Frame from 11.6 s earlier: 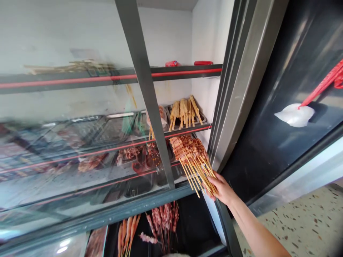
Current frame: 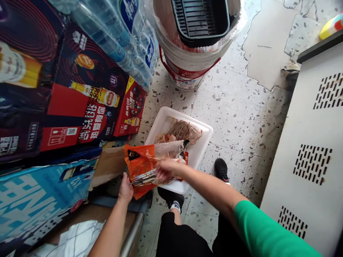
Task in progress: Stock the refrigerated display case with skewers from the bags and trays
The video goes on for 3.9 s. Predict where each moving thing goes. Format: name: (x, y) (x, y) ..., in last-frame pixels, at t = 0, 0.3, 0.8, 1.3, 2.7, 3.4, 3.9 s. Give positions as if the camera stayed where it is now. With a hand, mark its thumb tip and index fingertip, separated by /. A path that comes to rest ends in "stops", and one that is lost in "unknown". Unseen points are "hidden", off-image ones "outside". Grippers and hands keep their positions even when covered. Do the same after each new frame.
orange and clear plastic bag: (154, 163) (154, 165) (155, 167) hidden (172, 169) (169, 173) (170, 182)
wrapped bundle of red meat skewers: hidden hidden (166, 177) hidden (198, 162) (194, 161) hidden
loosely wrapped bunch of chicken skewers on metal sticks: (174, 133) (174, 133) (171, 141) (169, 154) (185, 154) (182, 156) (172, 163)
plastic-wrapped bundle of pale meat skewers: (193, 133) (193, 133) (193, 133) (193, 133) (185, 135) (184, 137) (185, 139)

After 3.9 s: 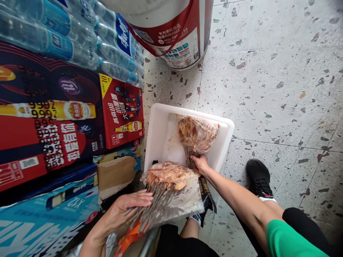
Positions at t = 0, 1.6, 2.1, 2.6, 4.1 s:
orange and clear plastic bag: (166, 209) hidden hidden hidden (183, 213)
loosely wrapped bunch of chicken skewers on metal sticks: (165, 183) hidden hidden hidden (156, 156)
plastic-wrapped bundle of pale meat skewers: (197, 137) (190, 143) (189, 143) (183, 143) (186, 146)
right hand: (190, 155)/(193, 153) (181, 164)/(183, 160) (179, 163)/(179, 159) (174, 160)/(170, 160) (179, 169)/(178, 166)

